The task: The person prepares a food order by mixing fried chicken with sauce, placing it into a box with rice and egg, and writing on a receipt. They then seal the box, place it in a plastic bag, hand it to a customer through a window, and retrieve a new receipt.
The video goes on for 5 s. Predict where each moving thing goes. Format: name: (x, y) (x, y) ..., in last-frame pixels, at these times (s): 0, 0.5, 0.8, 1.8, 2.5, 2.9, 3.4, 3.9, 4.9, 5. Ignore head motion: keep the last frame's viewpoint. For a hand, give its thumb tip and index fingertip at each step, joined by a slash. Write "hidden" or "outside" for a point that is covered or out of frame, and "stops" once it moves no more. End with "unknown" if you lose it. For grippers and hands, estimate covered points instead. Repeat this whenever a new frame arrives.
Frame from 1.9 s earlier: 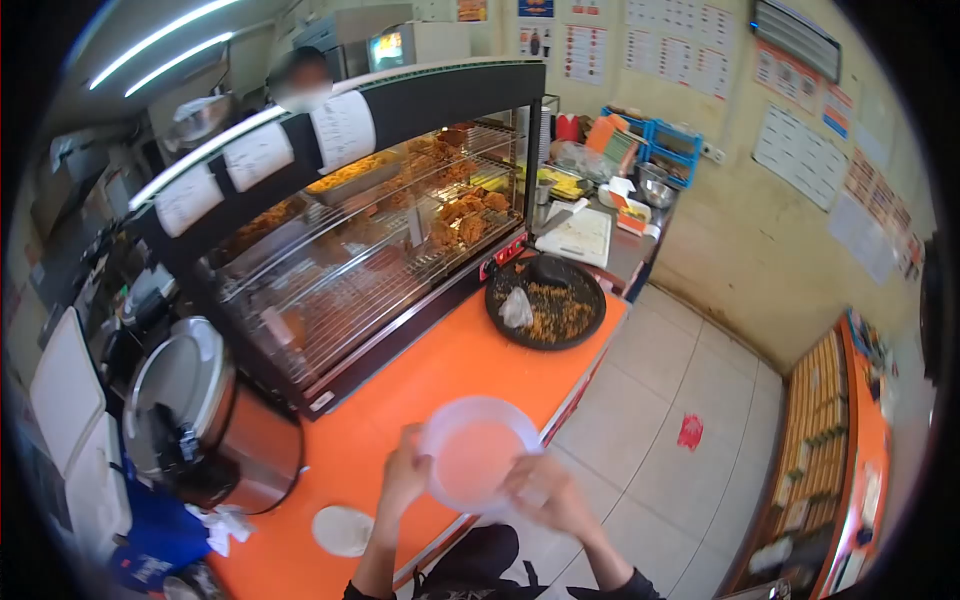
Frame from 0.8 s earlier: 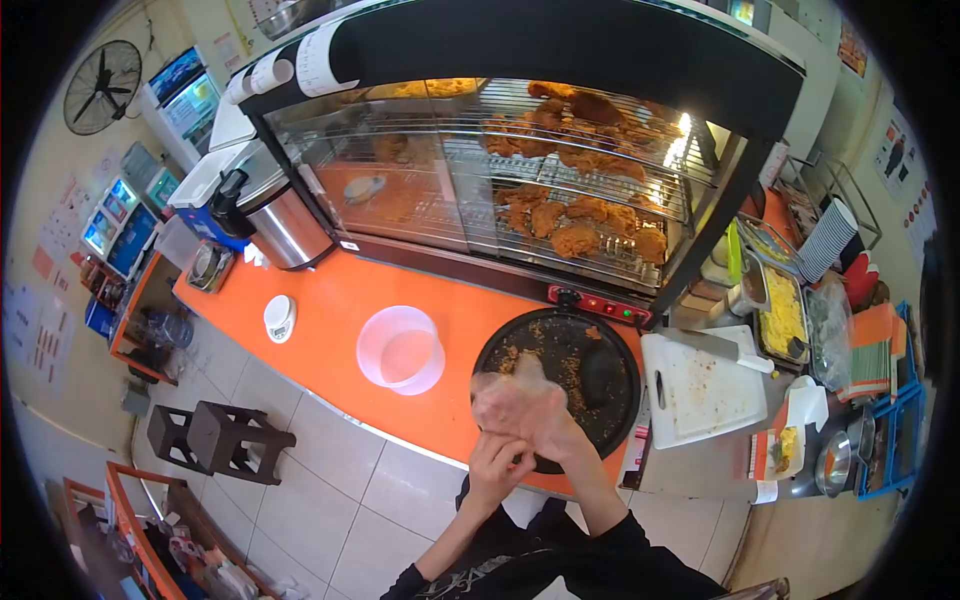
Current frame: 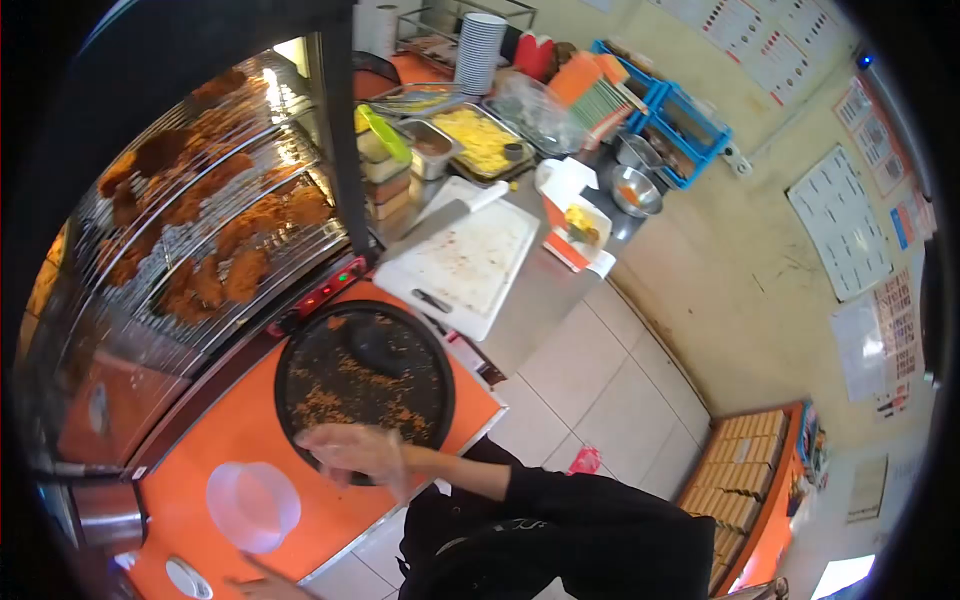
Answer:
translucent plastic mixing bowl: (254, 505) (254, 505) (319, 540) (546, 303) (553, 292) (557, 286) (520, 284) (550, 276) stops
fried chicken wing: hidden hidden hidden hidden (592, 195) (585, 233) (520, 269) stops
lidded container of pale seasoning: (370, 145) (370, 145) (370, 145) (370, 145) (370, 145) (370, 145) (370, 145) (370, 145) (439, 255) (440, 257)
left hand: (322, 512)/(317, 508) (294, 461)/(281, 458) (364, 503)/(338, 505) (563, 305)/(543, 301) (561, 304)/(542, 297) (565, 302)/(546, 296) (532, 309)/(509, 307) (534, 281)/(497, 282) (472, 252)/(446, 257) (473, 254)/(447, 262)
right hand: (331, 465)/(307, 437) (594, 226)/(597, 223) (592, 228)/(596, 222) (569, 219)/(568, 216) (598, 194)/(598, 194) (601, 208)/(597, 209) (562, 237)/(562, 218) (411, 118)/(389, 119) (395, 149)/(395, 156) (395, 147)/(392, 155)

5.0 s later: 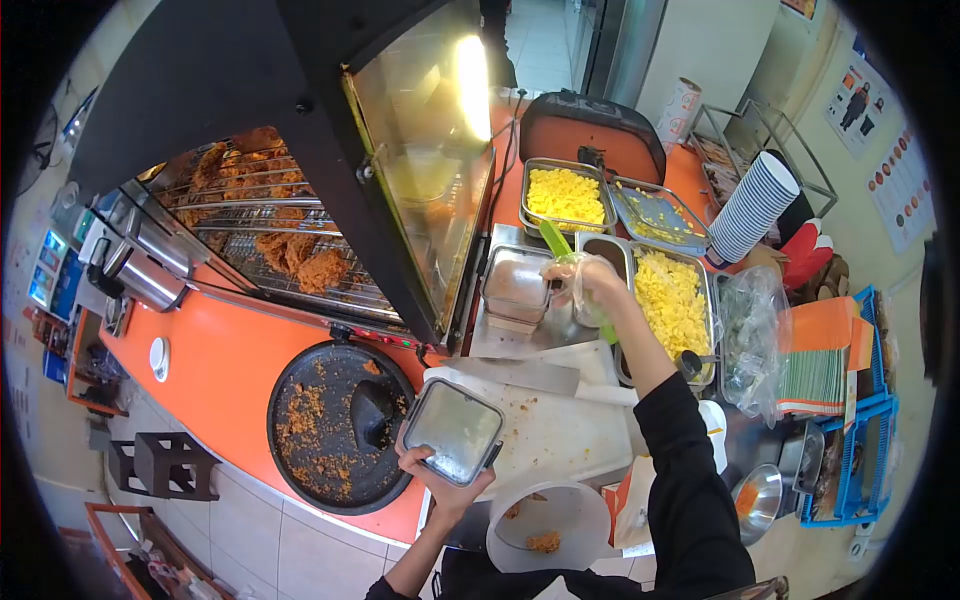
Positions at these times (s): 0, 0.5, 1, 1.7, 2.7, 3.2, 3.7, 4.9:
green plastic scoop: (570, 261) (647, 220) (604, 339) (492, 433) (503, 437) (579, 455) (579, 544) (556, 382)
lidded container of pale seasoning: (451, 430) (505, 304) (521, 284) stops
container of orange seasoning: (516, 285) (582, 221) (552, 394) (513, 419) (487, 434) (521, 443) (456, 421) (515, 443)
square clip-on lid: (518, 279) (586, 215) (558, 386) (501, 415) (505, 407) (505, 407) (505, 407) (504, 444)
left hand: (480, 459)/(427, 451) (535, 338)/(485, 324) (494, 389)/(496, 368) (490, 463)/(453, 424) (480, 480)/(448, 398) (508, 490)/(492, 402) (462, 473)/(425, 390) (502, 494)/(465, 413)
right hand: (547, 270)/(544, 273) (623, 223)/(617, 229) (593, 365)/(597, 367) (486, 445)/(481, 408) (541, 454)/(520, 424) (581, 460)/(572, 441) (605, 547)/(589, 531) (546, 428)/(557, 407)

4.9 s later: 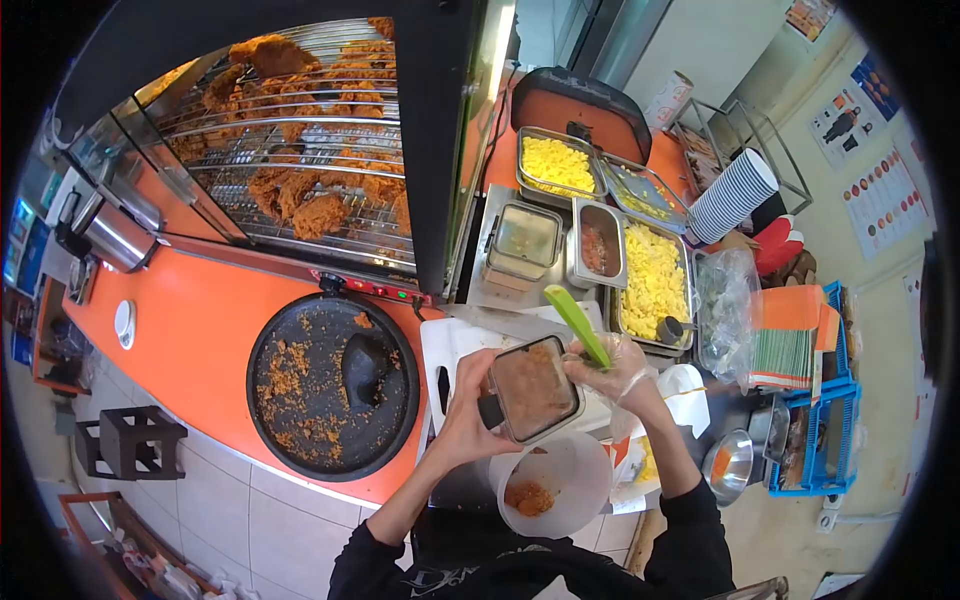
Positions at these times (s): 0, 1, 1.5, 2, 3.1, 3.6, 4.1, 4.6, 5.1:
translucent plastic mixing bowl: (550, 483) (558, 491) (299, 521) (177, 407) (202, 337) (200, 338) (202, 338) (189, 383) (336, 462)
green plastic scoop: (579, 327) (557, 180) (511, 213) (530, 248) stops
container of orange seasoning: (533, 390) (520, 247) stops
square clip-on lid: (533, 387) (526, 223) hidden hidden hidden hidden hidden hidden hidden
left hand: (524, 442)/(494, 355) (521, 486)/(519, 462) (249, 551)/(234, 529) (148, 450)/(146, 442) (184, 347)/(184, 346) (181, 358)/(180, 359) (178, 358)/(178, 355) (155, 414)/(157, 404) (139, 509)/(135, 477)
right hand: (567, 372)/(572, 354) (555, 224)/(568, 197) (442, 294)/(460, 272) (267, 403)/(269, 382) (201, 337)/(210, 321) (198, 362)/(205, 342) (196, 359)/(212, 341) (193, 395)/(204, 383) (348, 504)/(373, 475)

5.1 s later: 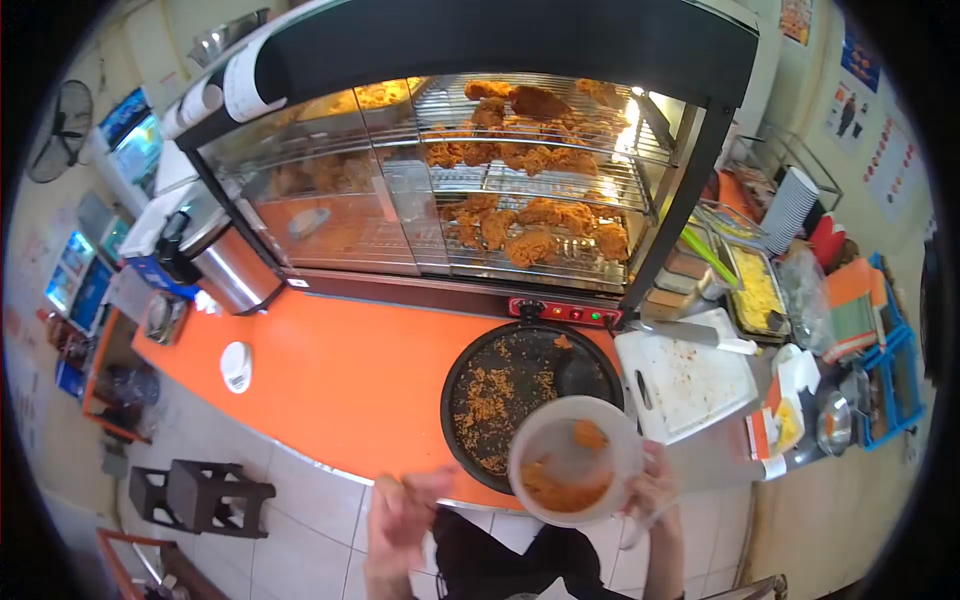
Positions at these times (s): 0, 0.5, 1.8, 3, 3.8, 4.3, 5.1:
translucent plastic mixing bowl: (576, 460) (613, 471) (404, 406) (438, 354) (589, 476) (680, 580) (798, 508)
right hand: (624, 476)/(637, 445) (682, 487)/(686, 454) (454, 228)/(456, 218) (474, 229)/(470, 209) (616, 487)/(619, 451) (724, 591)/(738, 572) (843, 479)/(844, 466)

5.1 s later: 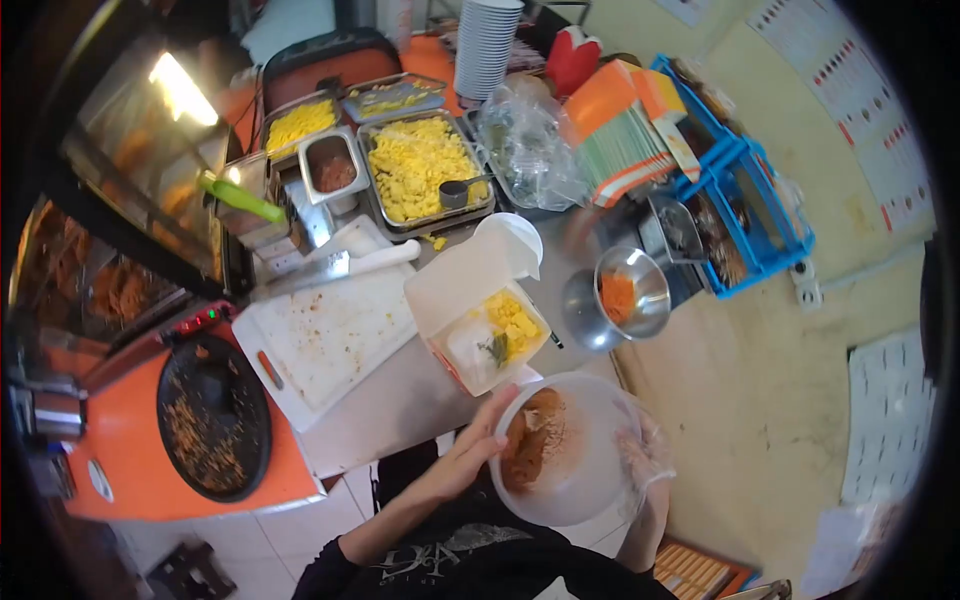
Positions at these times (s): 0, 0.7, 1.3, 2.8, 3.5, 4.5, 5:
translucent plastic mixing bowl: (570, 449) (577, 339) (553, 309) (292, 340) stops
black pen: (554, 337) (554, 337) (554, 337) (554, 337) (541, 341) (547, 384) (546, 262)
left hand: (506, 434)/(511, 379) (393, 396)/(377, 373) (285, 424)/(270, 418) (350, 288)/(309, 257) (504, 383)/(486, 365) (496, 387)/(464, 363) (473, 251)/(470, 225)
right hand: (617, 429)/(619, 401) (532, 312)/(553, 310) (462, 289)/(483, 279) (430, 345)/(422, 277) (556, 317)/(552, 316) (519, 373)/(535, 375) (565, 306)/(563, 291)

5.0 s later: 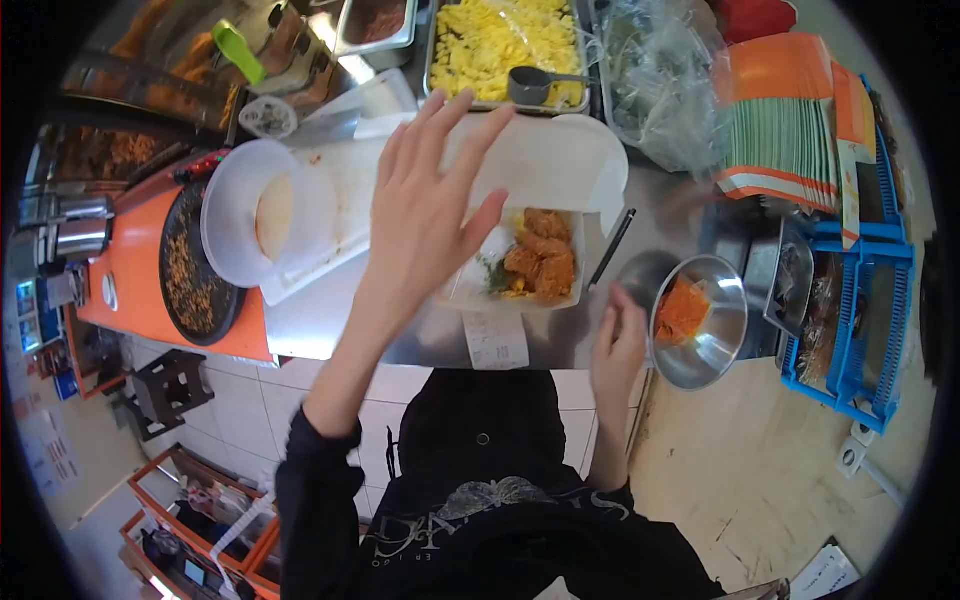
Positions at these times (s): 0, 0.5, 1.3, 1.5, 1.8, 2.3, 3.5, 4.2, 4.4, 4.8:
cardboard meal box: (518, 255) (498, 264) (439, 269) (464, 261) (433, 259) (480, 267) outside outside outside outside
paper receipt: (495, 337) (495, 337) (495, 337) (495, 337) (495, 337) (495, 337) (506, 590) outside outside outside
left hand: (478, 184)/(483, 143) (532, 302)/(583, 252) (428, 353)/(392, 305) (456, 311)/(424, 290) (435, 310)/(415, 283) (458, 304)/(474, 259) (522, 594)/(508, 591) outside outside outside
right hand: (605, 302)/(615, 280) (574, 271)/(576, 255) (428, 270)/(428, 225) (422, 304)/(420, 276) (423, 301)/(424, 277) (543, 316)/(513, 273) outside/(431, 593) outside outside outside

